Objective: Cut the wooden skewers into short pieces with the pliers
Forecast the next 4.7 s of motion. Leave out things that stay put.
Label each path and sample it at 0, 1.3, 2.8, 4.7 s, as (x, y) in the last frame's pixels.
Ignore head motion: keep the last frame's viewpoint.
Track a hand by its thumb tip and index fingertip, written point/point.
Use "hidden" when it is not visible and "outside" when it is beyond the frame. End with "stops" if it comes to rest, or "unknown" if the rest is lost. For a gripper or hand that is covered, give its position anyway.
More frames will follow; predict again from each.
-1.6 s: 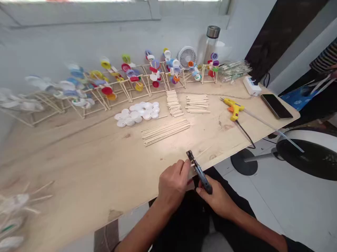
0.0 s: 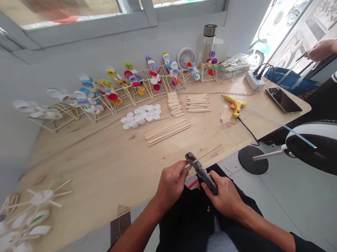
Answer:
wooden skewer: (204, 155) (203, 156) (202, 155) (208, 142)
left hand: (189, 168)/(193, 167) (191, 167)/(191, 174) (189, 166)/(188, 176) (174, 168)/(177, 168)
right hand: (205, 184)/(210, 187) (204, 184)/(209, 187) (204, 185)/(210, 187) (196, 186)/(200, 188)

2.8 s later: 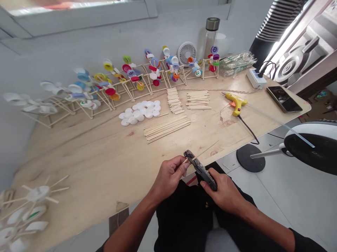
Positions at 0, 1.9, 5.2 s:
wooden skewer: (202, 153) (209, 140) hidden
left hand: (189, 164)/(188, 173) (173, 165)/(176, 166) (166, 139)/(169, 139)
right hand: (203, 183)/(209, 185) (195, 183)/(199, 186) unknown

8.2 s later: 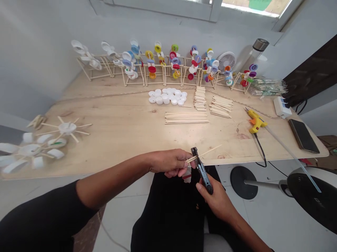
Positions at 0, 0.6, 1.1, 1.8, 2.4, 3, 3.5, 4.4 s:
wooden skewer: (203, 154) (207, 153) (209, 151) (216, 154) (216, 154) (213, 151) (209, 153) (208, 152)
left hand: (194, 167)/(195, 170) (188, 161)/(191, 163) (191, 157)/(195, 156) (193, 161)/(201, 157) (193, 161)/(199, 161) (192, 159)/(198, 157) (196, 157)/(197, 161) (197, 158)/(197, 164)
right hand: (198, 184)/(202, 190) (197, 181)/(199, 186) (197, 178)/(197, 182) (200, 181)/(205, 185) (202, 179)/(206, 183) (200, 178)/(205, 182) (201, 179)/(206, 183) (201, 180)/(207, 185)

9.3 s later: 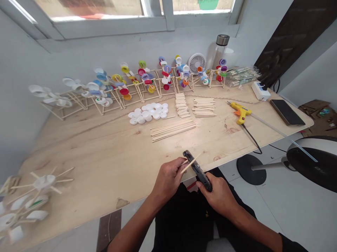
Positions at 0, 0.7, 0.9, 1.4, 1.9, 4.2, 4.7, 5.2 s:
black cutting pliers: (198, 170) (208, 171) (214, 173) (221, 177) (225, 173) hidden (215, 174) (217, 175)
wooden skewer: (192, 162) (195, 197) (202, 193) (197, 195) (192, 198) hidden hidden hidden
wooden skewer: hidden hidden hidden hidden hidden (164, 133) (144, 128) (144, 138)
left hand: (187, 165)/(187, 172) (189, 184)/(191, 186) (198, 198)/(200, 196) (198, 200)/(198, 202) (181, 199)/(184, 202) (166, 137)/(168, 137) (152, 140)/(152, 140) (156, 147)/(160, 145)
right hand: (199, 184)/(202, 187) (204, 187)/(207, 192) (210, 188)/(212, 192) (217, 191)/(219, 195) (219, 186)/(219, 191) unknown

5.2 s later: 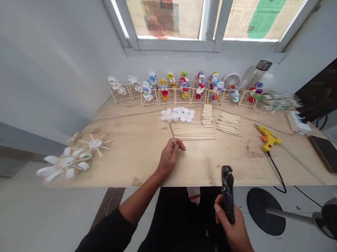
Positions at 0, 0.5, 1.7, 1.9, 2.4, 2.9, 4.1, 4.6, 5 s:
black cutting pliers: (228, 194) (227, 193) (213, 187) (214, 188) (215, 187) (214, 187) (215, 187) (216, 190) (217, 191)
wooden skewer: (172, 135) (184, 136) (213, 171) (208, 174) (208, 173) (217, 171) (221, 173) (227, 175) (227, 177)
left hand: (179, 145)/(182, 145) (186, 152)/(189, 152) (195, 183)/(200, 187) (194, 183)/(201, 188) (196, 183)/(204, 186) (199, 179)/(203, 184) (204, 176)/(207, 176) (205, 179)/(210, 175) (209, 181)/(211, 180)
right hand: (215, 204)/(214, 206) (216, 204)/(214, 204) (208, 206)/(208, 206) (208, 206)/(209, 207) (208, 202)/(212, 211) (208, 199)/(212, 209) (208, 203)/(211, 210) (209, 210)/(209, 214) (213, 210)/(214, 212)

